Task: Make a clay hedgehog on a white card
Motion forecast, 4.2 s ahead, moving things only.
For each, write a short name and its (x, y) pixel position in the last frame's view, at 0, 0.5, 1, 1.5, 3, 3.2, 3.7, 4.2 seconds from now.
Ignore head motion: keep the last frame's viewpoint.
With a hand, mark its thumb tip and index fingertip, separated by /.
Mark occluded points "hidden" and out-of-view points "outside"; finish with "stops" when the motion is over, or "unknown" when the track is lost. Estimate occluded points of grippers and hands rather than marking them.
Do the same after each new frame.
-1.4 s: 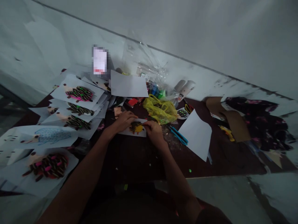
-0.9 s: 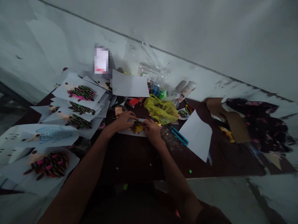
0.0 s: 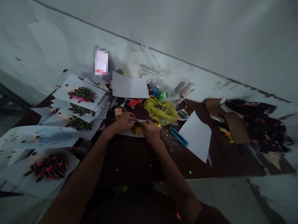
short dark twig: hidden hidden hidden (157, 104) (148, 118) (144, 123) (142, 127) (139, 128)
right hand: (142, 125)/(140, 125) (159, 111)/(156, 108) (157, 110)/(154, 110) (157, 105)/(155, 104) (149, 119)/(146, 118) (147, 123)/(144, 123) (144, 128)/(141, 127) (141, 127)/(138, 126)

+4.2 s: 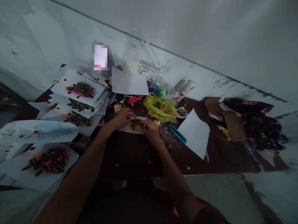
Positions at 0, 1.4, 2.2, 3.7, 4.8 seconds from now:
short dark twig: hidden (140, 113) (144, 118) (139, 125) hidden
right hand: (140, 124)/(137, 123) (141, 113)/(140, 113) (147, 119)/(142, 117) (139, 125)/(137, 126) (143, 109)/(140, 110)

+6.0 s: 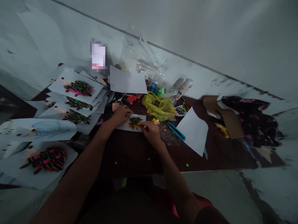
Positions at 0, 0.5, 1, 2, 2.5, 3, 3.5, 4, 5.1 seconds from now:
short dark twig: hidden hidden hidden hidden (155, 101) (141, 107) (144, 106) hidden (140, 117)
right hand: (140, 126)/(137, 126) (139, 126)/(136, 126) (139, 125)/(136, 126) (155, 104)/(154, 105) (157, 102)/(156, 101) (142, 108)/(139, 107) (145, 108)/(142, 107) (140, 108)/(139, 108) (142, 119)/(138, 118)

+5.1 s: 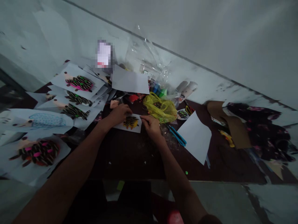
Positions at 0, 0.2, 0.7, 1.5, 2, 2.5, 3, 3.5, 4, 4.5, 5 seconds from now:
right hand: (142, 119)/(138, 118) (140, 121)/(137, 121) (140, 120)/(137, 120) (138, 120)/(136, 122) (146, 112)/(143, 113) (144, 105)/(143, 107) (142, 120)/(142, 120) (144, 117)/(144, 118) (143, 120)/(141, 118) (140, 123)/(137, 124) (139, 122)/(136, 123)

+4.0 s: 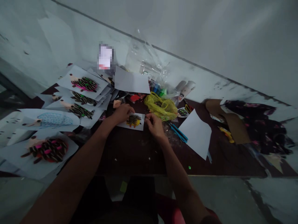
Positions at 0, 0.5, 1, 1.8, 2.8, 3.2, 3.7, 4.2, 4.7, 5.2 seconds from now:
short dark twig: (145, 118) (141, 120) (140, 121) (140, 121) hidden hidden hidden hidden hidden hidden
short dark twig: hidden hidden hidden hidden hidden (151, 109) (141, 121) (140, 122) stops
right hand: (146, 119)/(143, 117) (142, 122)/(139, 122) (141, 121)/(139, 122) (141, 120)/(138, 123) (148, 108)/(147, 109) (152, 107)/(150, 108) (142, 122)/(140, 122) (141, 122)/(138, 122) (140, 121)/(137, 123) (139, 122)/(138, 125)

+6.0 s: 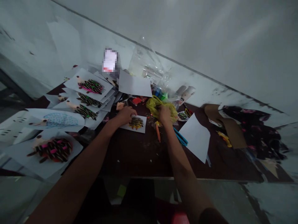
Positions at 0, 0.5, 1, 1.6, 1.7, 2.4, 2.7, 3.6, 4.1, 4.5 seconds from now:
short dark twig: hidden (160, 107) (149, 109) (145, 124) (143, 125) (141, 124) (141, 124) (141, 125) hidden hidden
left hand: (130, 115)/(136, 116) (130, 115)/(136, 116) (130, 115)/(136, 116) (131, 115)/(136, 116) (130, 115)/(136, 116) (130, 115)/(136, 116) (130, 115)/(136, 116) (130, 115)/(136, 116) (132, 114)/(136, 116) (136, 115)/(138, 117)
right hand: (161, 109)/(158, 108) (161, 107)/(159, 107) (149, 111)/(147, 109) (146, 124)/(146, 125) (145, 125)/(144, 126) (141, 125)/(139, 126) (141, 125)/(139, 126) (142, 125)/(141, 126) (144, 125)/(141, 125) (143, 125)/(141, 124)

